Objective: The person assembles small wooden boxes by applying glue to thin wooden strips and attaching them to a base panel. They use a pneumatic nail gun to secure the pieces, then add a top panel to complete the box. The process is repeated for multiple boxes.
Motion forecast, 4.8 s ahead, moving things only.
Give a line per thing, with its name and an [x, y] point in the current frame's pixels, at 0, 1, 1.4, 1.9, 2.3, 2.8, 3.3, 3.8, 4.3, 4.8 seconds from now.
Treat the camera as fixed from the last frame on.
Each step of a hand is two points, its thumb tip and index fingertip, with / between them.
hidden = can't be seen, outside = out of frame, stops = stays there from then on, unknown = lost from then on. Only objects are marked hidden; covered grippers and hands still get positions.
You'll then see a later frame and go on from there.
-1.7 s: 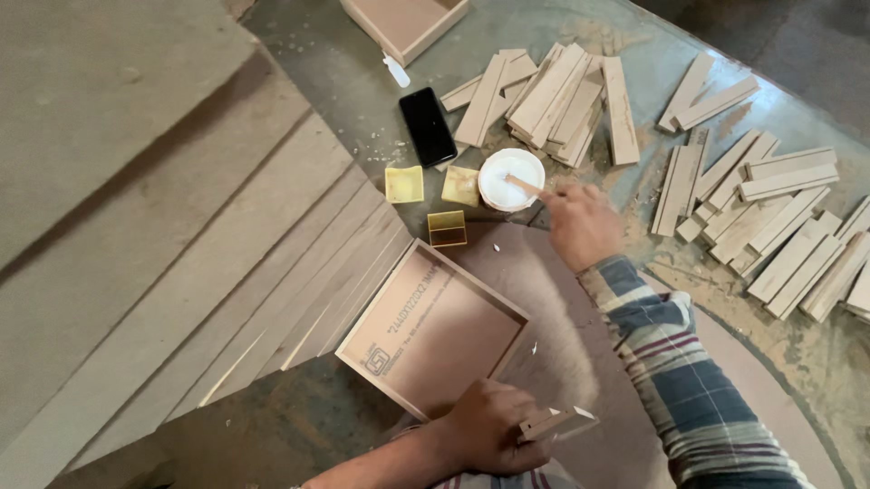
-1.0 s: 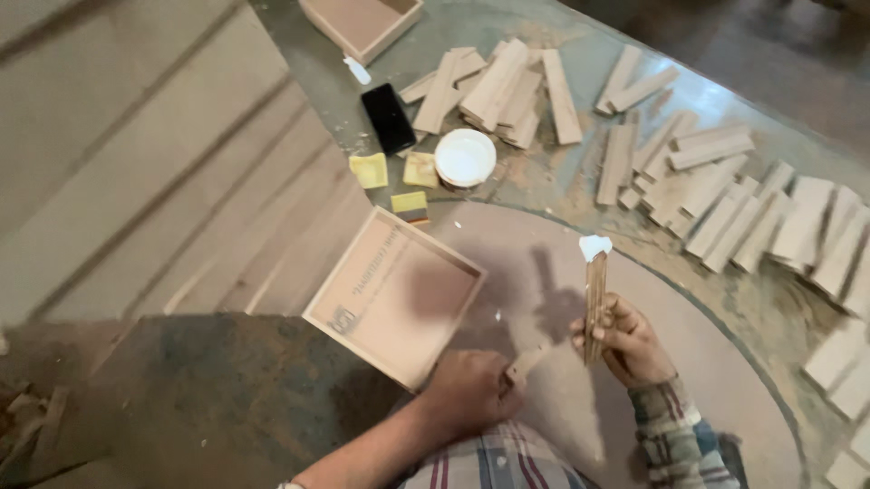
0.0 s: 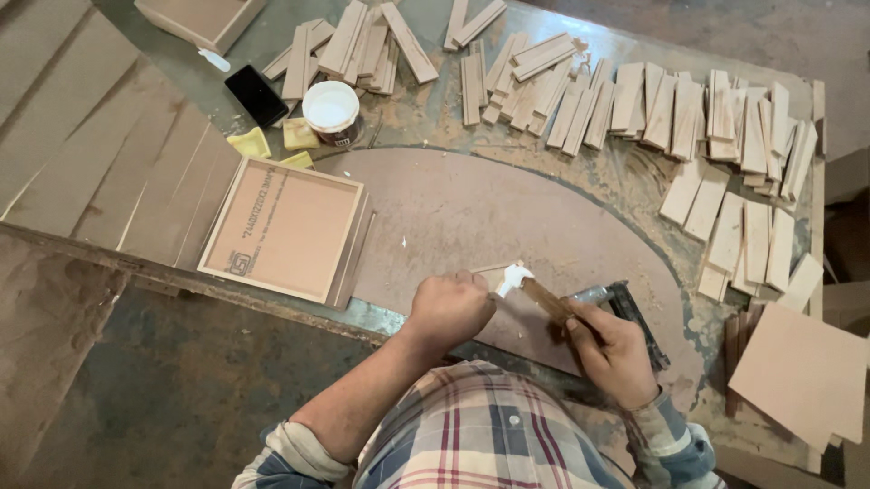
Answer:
wooden glue spreader stick: [551, 303] [557, 300] [549, 304] [529, 324] [571, 315] [562, 311] [561, 307] [568, 293] [555, 303] [581, 286]
grooved wooden strip: [500, 285] [493, 293] [495, 292] [494, 293] [479, 260] [485, 258] [483, 256] [482, 260] [479, 258] [470, 259]
left hand: [482, 301]/[471, 299] [475, 305]/[461, 304] [476, 302]/[461, 301] [469, 298]/[458, 297] [442, 249]/[450, 260] [447, 255]/[454, 267] [446, 254]/[454, 265] [447, 256]/[456, 266] [445, 256]/[455, 264] [434, 263]/[443, 269]
right hand: [574, 325]/[565, 307] [572, 314]/[560, 302] [565, 325]/[552, 311] [548, 333]/[533, 324] [577, 328]/[563, 316] [567, 327]/[556, 313] [566, 327]/[558, 311] [573, 308]/[565, 293] [567, 316]/[558, 300] [575, 314]/[559, 306]

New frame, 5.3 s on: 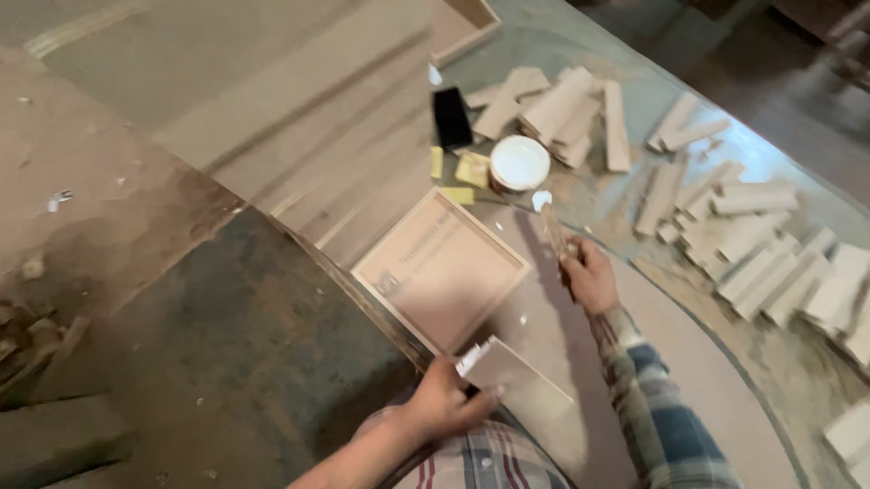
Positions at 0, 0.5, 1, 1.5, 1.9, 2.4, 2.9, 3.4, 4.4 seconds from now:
wooden glue spreader stick: [555, 236] [531, 172] stops
grooved wooden strip: [519, 378] [519, 328] [631, 393] [627, 396] [625, 372] [625, 385] [604, 382] [604, 382] [574, 385]
grooved wooden strip: hidden hidden [543, 340] [520, 282] [520, 282] [520, 282] [518, 265] [527, 309] [527, 309]
square brown base panel: outside outside outside outside outside outside outside outside [582, 413]
left hand: [504, 392]/[503, 378] [503, 363]/[506, 334] [534, 336]/[525, 349] [520, 340]/[523, 344] [556, 366]/[581, 350] [576, 382]/[585, 358] [513, 272]/[514, 244] [578, 368]/[588, 336] [522, 388]/[539, 351]
right hand: [564, 256]/[562, 244] [568, 296]/[562, 278] [617, 415]/[628, 402] [603, 390]/[600, 387] [683, 418]/[686, 402] outside outside outside [613, 437]/[611, 422]

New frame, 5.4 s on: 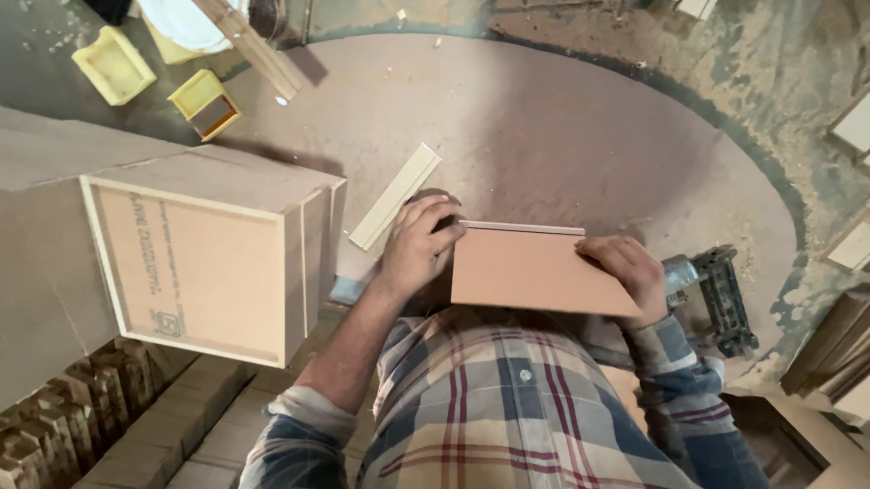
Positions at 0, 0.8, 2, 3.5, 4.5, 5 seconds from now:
grooved wooden strip: [522, 227] [520, 225] [509, 281] stops
grooved wooden strip: [394, 197] [394, 197] [508, 327] [449, 277] [594, 368] [696, 422]
square brown base panel: [536, 272] [532, 266] [555, 386] [548, 259] [543, 258] [535, 313]
left hand: [452, 240]/[463, 228] [448, 240]/[457, 229] [507, 363]/[438, 286] [477, 248]/[479, 232] [475, 240]/[478, 215] [464, 280]/[463, 247]
right hand: [588, 267]/[585, 244] [588, 272]/[588, 242] [634, 384]/[666, 357] [457, 286]/[479, 259] [590, 374]/[588, 316] [703, 386]/[732, 351]

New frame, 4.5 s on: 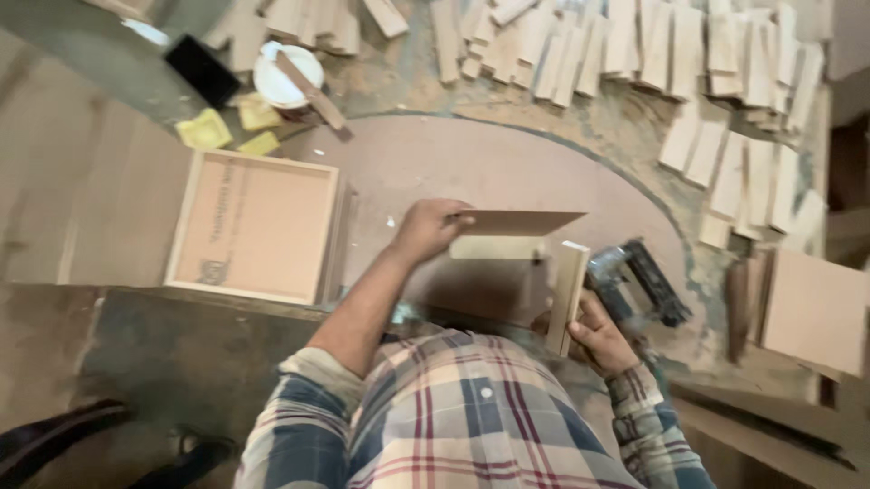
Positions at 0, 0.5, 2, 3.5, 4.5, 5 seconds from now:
grooved wooden strip: [567, 299] [636, 298] [494, 232] [522, 251] stops
square brown base panel: [517, 221] [516, 245] [494, 254] hidden [501, 272] [501, 272]
pale wooden side strip: [385, 14] [385, 14] [385, 14] [385, 14] [385, 14] [367, 15]
pneumatic nail gun: [633, 285] [633, 285] [633, 285] [622, 280] [648, 298] [648, 298]
left hand: [472, 222]/[471, 210] [468, 239]/[466, 218] [461, 233]/[465, 223] [411, 266]/[414, 265] [444, 223]/[436, 216] [389, 66]/[365, 66]
right hand: [568, 322]/[556, 286] [638, 290]/[645, 263] [516, 248]/[495, 227] [651, 267]/[646, 263] [657, 124]/[665, 117] [712, 244]/[710, 235]

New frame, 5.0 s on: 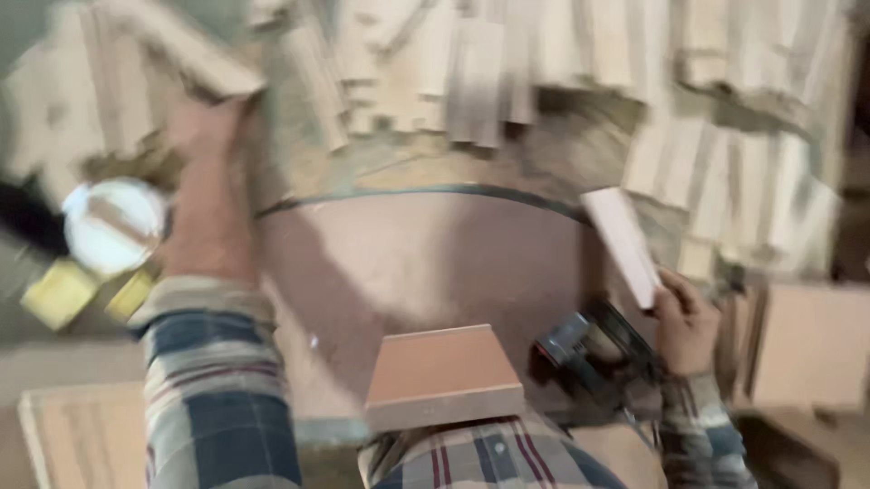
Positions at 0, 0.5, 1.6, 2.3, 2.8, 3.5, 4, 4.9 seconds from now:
grooved wooden strip: [436, 330] [436, 330] [436, 330] [436, 330] [436, 330] [436, 330] [436, 330] [433, 350]
grooved wooden strip: [444, 406] [444, 406] [444, 406] [444, 406] [444, 406] [444, 406] [442, 419] [443, 386]
pale wooden side strip: [623, 247] [568, 350] [539, 390] [541, 336] [539, 337] [525, 355] [526, 356] [518, 340]
pale wooden side strip: [188, 48] [226, 87] [305, 431] [328, 396] [337, 390] [344, 411] [363, 403] [364, 383]
left hand: [249, 100]/[218, 100] [264, 187]/[269, 168] [340, 402]/[326, 374] [362, 380]/[353, 355] [365, 375]/[360, 347] [370, 390]/[361, 357] [376, 385]/[370, 350] [377, 368]/[362, 329]
right hand: [663, 300]/[662, 285] [596, 345]/[624, 325] [515, 386]/[514, 372] [506, 350]/[514, 337] [499, 353]/[505, 338] [488, 375]/[486, 361] [483, 373]/[483, 366] [489, 364]/[486, 349]

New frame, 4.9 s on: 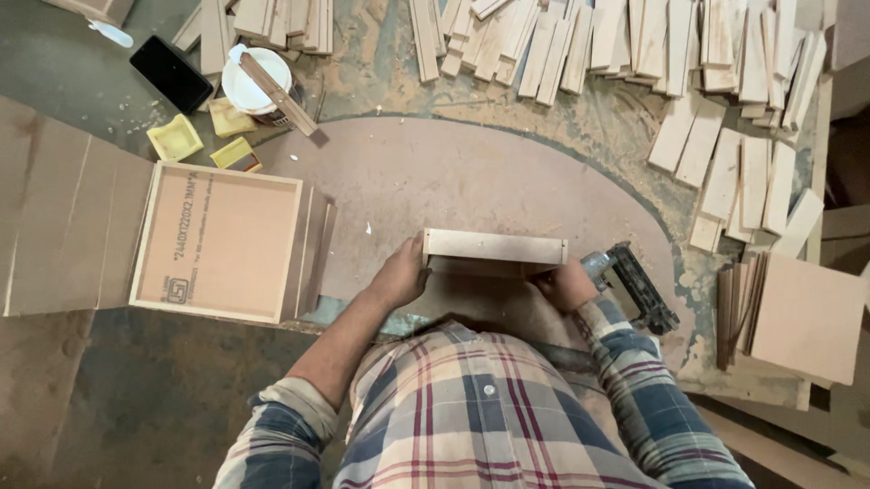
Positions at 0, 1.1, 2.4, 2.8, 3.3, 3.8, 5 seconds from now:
grooved wooden strip: [495, 247] [488, 180] [495, 179] [495, 184] [482, 175] [475, 171] [472, 172]
square brown base panel: hidden [486, 223] hidden hidden [482, 214] [475, 213] [473, 211]
pale wooden side strip: [557, 255] [469, 234] [485, 222] [481, 228] [466, 220] [456, 218] [451, 220]
pale wooden side strip: [426, 249] [505, 222] [507, 219] [506, 227] [501, 219] stops
pneumatic nail gun: [629, 287] [629, 287] [606, 288] [598, 346] [572, 338] [553, 335] [542, 329]
left hand: [428, 272]/[423, 232] [474, 294]/[486, 272] [471, 295]/[484, 283] [471, 298]/[482, 287] [476, 288]/[483, 279] [475, 287]/[481, 280] [473, 284]/[485, 265]
right hand: [529, 278]/[527, 266] [507, 296]/[513, 266] [603, 308]/[626, 290] [608, 327]/[595, 348] [601, 332]/[591, 377] [577, 325]/[574, 375] [568, 319]/[568, 368]

